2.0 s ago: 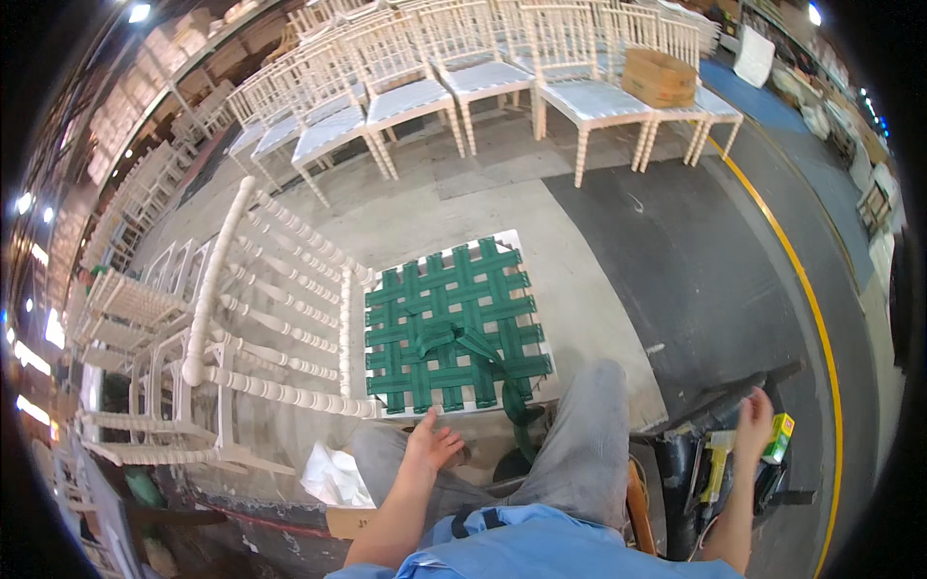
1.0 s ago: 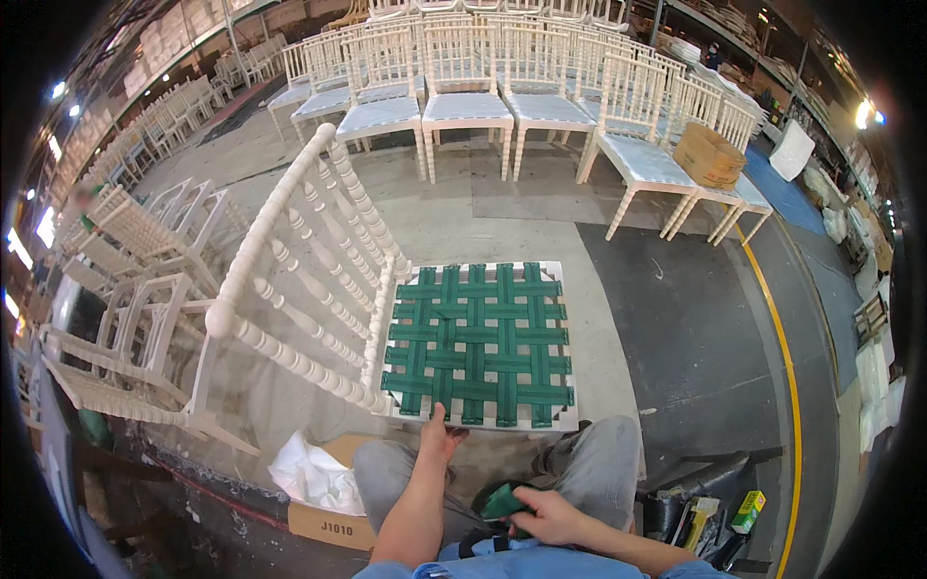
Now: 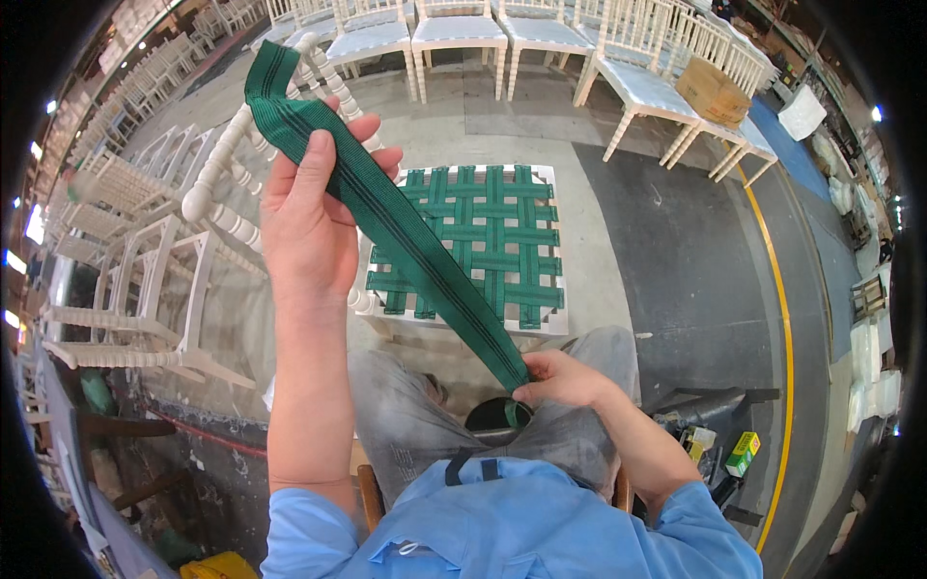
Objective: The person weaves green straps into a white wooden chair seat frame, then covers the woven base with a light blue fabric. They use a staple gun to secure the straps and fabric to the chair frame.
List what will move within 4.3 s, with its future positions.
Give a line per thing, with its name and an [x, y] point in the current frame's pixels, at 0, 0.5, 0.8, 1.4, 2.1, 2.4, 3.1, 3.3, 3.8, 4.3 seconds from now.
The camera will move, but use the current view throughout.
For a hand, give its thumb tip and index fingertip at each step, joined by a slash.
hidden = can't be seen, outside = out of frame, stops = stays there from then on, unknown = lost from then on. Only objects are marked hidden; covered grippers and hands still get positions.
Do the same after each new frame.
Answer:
white wooden chair with green woven seat: [432, 229] [432, 229] [432, 229] [432, 229] [432, 229] [432, 229] [412, 230] [422, 231] [414, 243] [414, 234]
long green webbing strap: [406, 239] [524, 337] [523, 328] [526, 269] [581, 295] [477, 362] [460, 360] [465, 354] [451, 336] [480, 321]
left hand: [318, 130]/[337, 104] [525, 368]/[524, 332] [495, 344]/[503, 356] [536, 255]/[549, 250] [505, 414]/[506, 384] [453, 301]/[481, 297] [464, 333]/[477, 334] [469, 323]/[482, 328] [460, 320]/[471, 318] [461, 283]/[486, 282]
right hand: [515, 394]/[501, 380] [547, 307]/[542, 291] [610, 274]/[607, 262] [591, 319]/[551, 329] [635, 182]/[609, 187] [480, 377]/[470, 391] [547, 268]/[547, 285] [562, 273]/[563, 291] [549, 265]/[550, 276] [511, 270]/[497, 264]

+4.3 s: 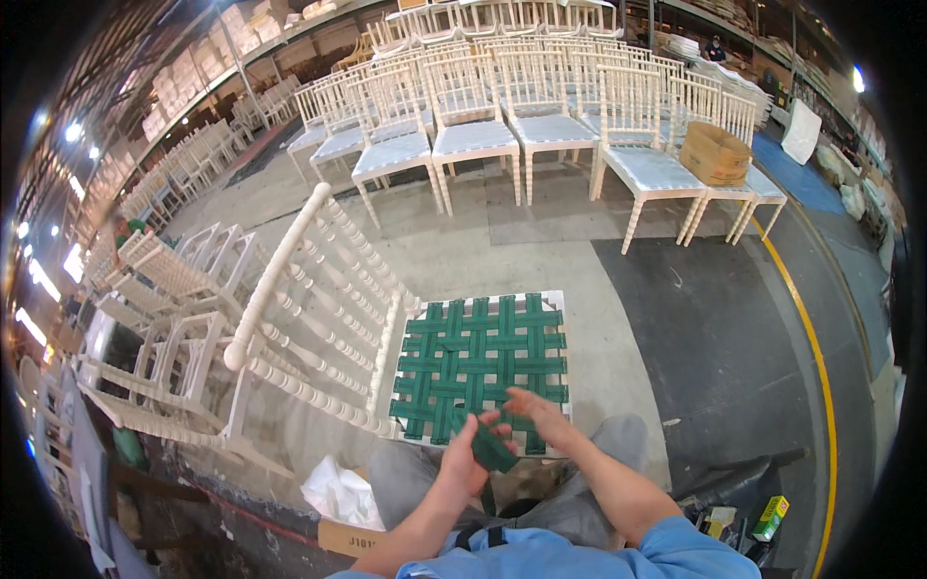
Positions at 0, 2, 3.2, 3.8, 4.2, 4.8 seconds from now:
long green webbing strap: [492, 446] [536, 406] [513, 396] [506, 419] [498, 406] [498, 401]
left hand: [471, 417]/[495, 414] [468, 368]/[465, 380] [429, 321]/[436, 328] [444, 351]/[453, 351] [441, 345]/[443, 340] [444, 349]/[444, 345]
right hand: [518, 401]/[508, 394] [484, 356]/[468, 373] [549, 409]/[561, 394] [482, 370]/[472, 343] [454, 334]/[456, 332] [456, 347]/[451, 340]

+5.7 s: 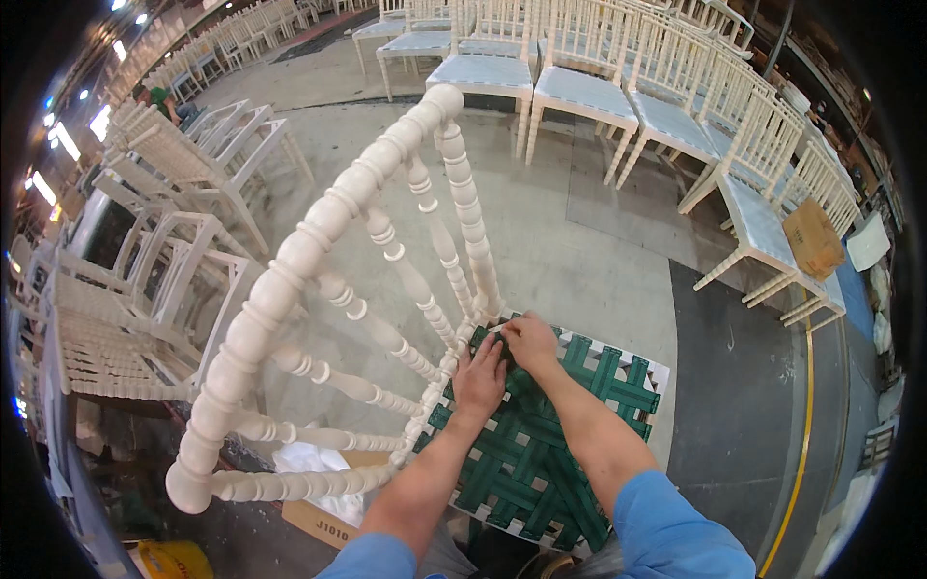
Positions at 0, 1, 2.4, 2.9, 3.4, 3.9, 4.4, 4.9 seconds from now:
long green webbing strap: [559, 470] [539, 465] [570, 478] [568, 479] [567, 475] [569, 474] [567, 475] [546, 461]
yellow pneumatic staple gun: hidden outside [540, 353] [524, 355] [513, 360] [512, 360] [547, 372] outside
left hand: [505, 361]/[500, 339] [493, 345]/[485, 320] [509, 365]/[500, 336] [508, 364]/[500, 335] [503, 369]/[504, 352] [503, 370]/[504, 354] [499, 371]/[503, 357] [473, 465]/[484, 482]
right hand: [503, 329]/[505, 327] [679, 553]/[680, 549] [518, 328]/[525, 329] [503, 329]/[512, 336] [496, 334]/[505, 343] [494, 338]/[503, 344] [528, 344]/[537, 345] [768, 548]/[762, 549]

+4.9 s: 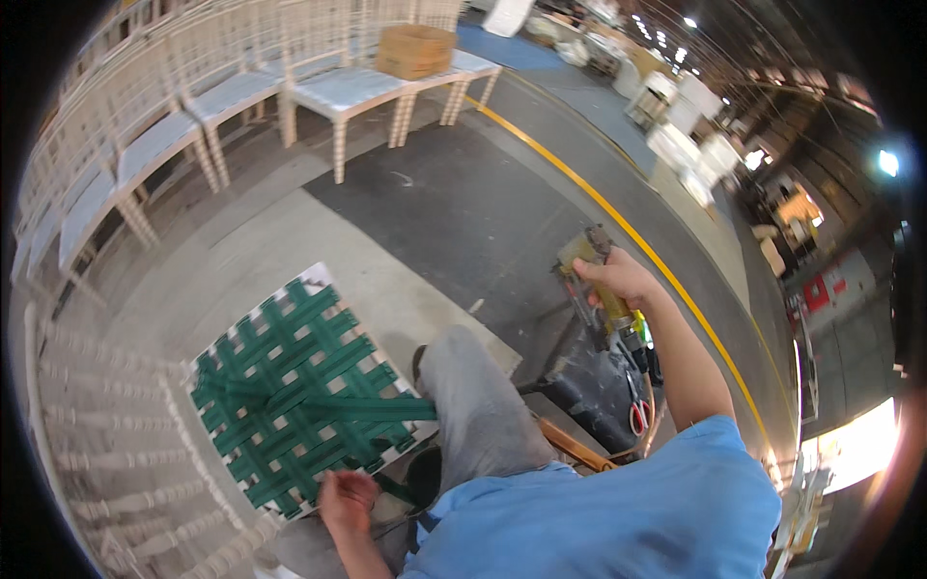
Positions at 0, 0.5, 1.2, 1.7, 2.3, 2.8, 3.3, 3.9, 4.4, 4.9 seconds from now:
white wooden chair with green woven seat: [253, 411] [243, 419] [249, 447] [249, 447] [249, 447] [230, 403] [234, 398] [235, 391] [228, 387] [228, 387]
long green webbing strap: [355, 410] [355, 410] [350, 426] [400, 459] [376, 448] [329, 415] [359, 428] [365, 429] [356, 430] [373, 434]
yellow pneumatic staple gun: [597, 282] [610, 388] hidden hidden hidden [609, 365] stops
left hand: [319, 470]/[339, 469] [337, 454]/[350, 448] [357, 448]/[349, 446] [366, 417]/[393, 410] [379, 432]/[401, 431] [302, 440]/[314, 437] [299, 440]/[317, 449] [297, 443]/[314, 445] [388, 434]/[386, 444] [389, 426]/[372, 439]
right hand: [563, 265]/[567, 268] [600, 356]/[595, 365] [376, 401]/[389, 391] [463, 456]/[476, 446] [318, 403]/[326, 414] [358, 414]/[371, 424] [414, 437]/[427, 443] [411, 440]/[421, 442] [391, 441]/[389, 438] [404, 438]/[395, 431]

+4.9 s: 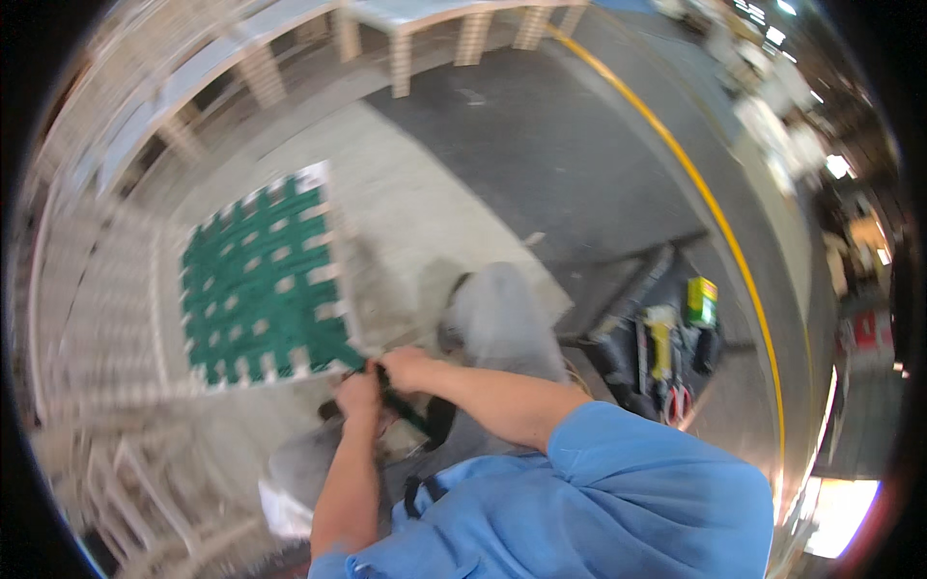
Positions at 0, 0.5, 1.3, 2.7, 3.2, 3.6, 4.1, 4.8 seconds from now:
long green webbing strap: [355, 359] [350, 355] [355, 342] [354, 330] [317, 348] [322, 347] [321, 349] [328, 342]
yellow pneumatic staple gun: [659, 345] [669, 353] [433, 349] [348, 363] [359, 350] [355, 347] [352, 351] [640, 267]
left hand: [383, 352]/[366, 363] [369, 357]/[352, 365] [383, 355]/[370, 351] [390, 354]/[377, 350] [300, 338]/[316, 338] [301, 322]/[319, 324] [301, 321]/[317, 321] [328, 353]/[332, 351]
right hand: [393, 369]/[387, 359] [658, 350]/[666, 341] [432, 333]/[439, 319] [332, 353]/[350, 349] [338, 344]/[358, 339] [334, 346]/[359, 342] [332, 353]/[355, 348] [611, 251]/[614, 250]

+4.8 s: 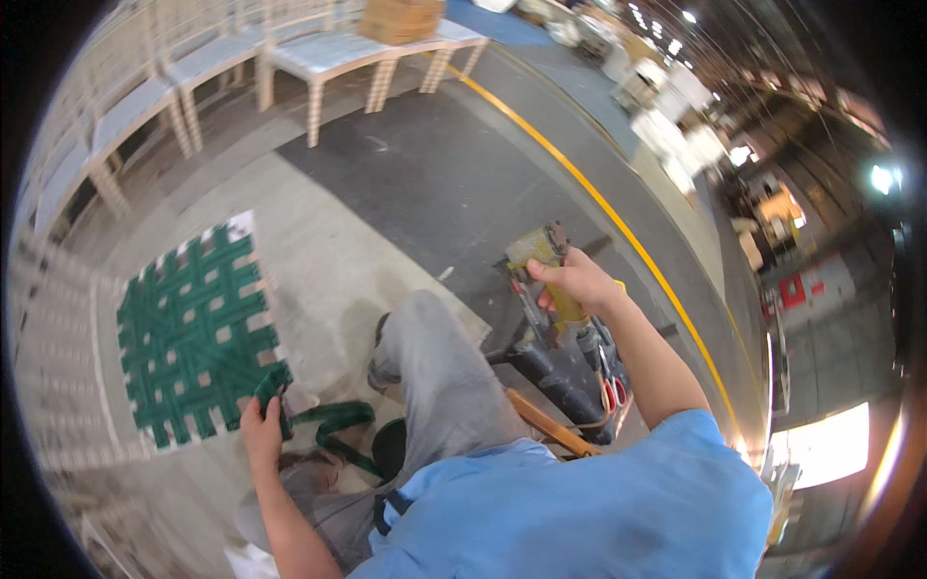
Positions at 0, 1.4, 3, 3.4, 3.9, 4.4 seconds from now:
white wooden chair with green woven seat: [162, 342] [162, 342] [162, 342] [162, 342] [140, 352] [161, 338]
long green webbing strap: [272, 388] [283, 423] [329, 421] [315, 410] [299, 422] [292, 435]
yellow pneumatic staple gun: [550, 278] [596, 352] stops
red-handled scissors: [610, 385] [625, 357] [622, 358] hidden hidden hidden
left hand: [274, 398]/[277, 397] [265, 414]/[274, 411] [310, 405]/[314, 400] [296, 405]/[310, 406] [272, 455]/[277, 445] [254, 459]/[262, 451]
right hand: [524, 269]/[525, 270] [615, 368]/[618, 352] [606, 371]/[617, 358] [593, 332]/[596, 312] [224, 241]/[234, 238] [259, 289]/[266, 288]

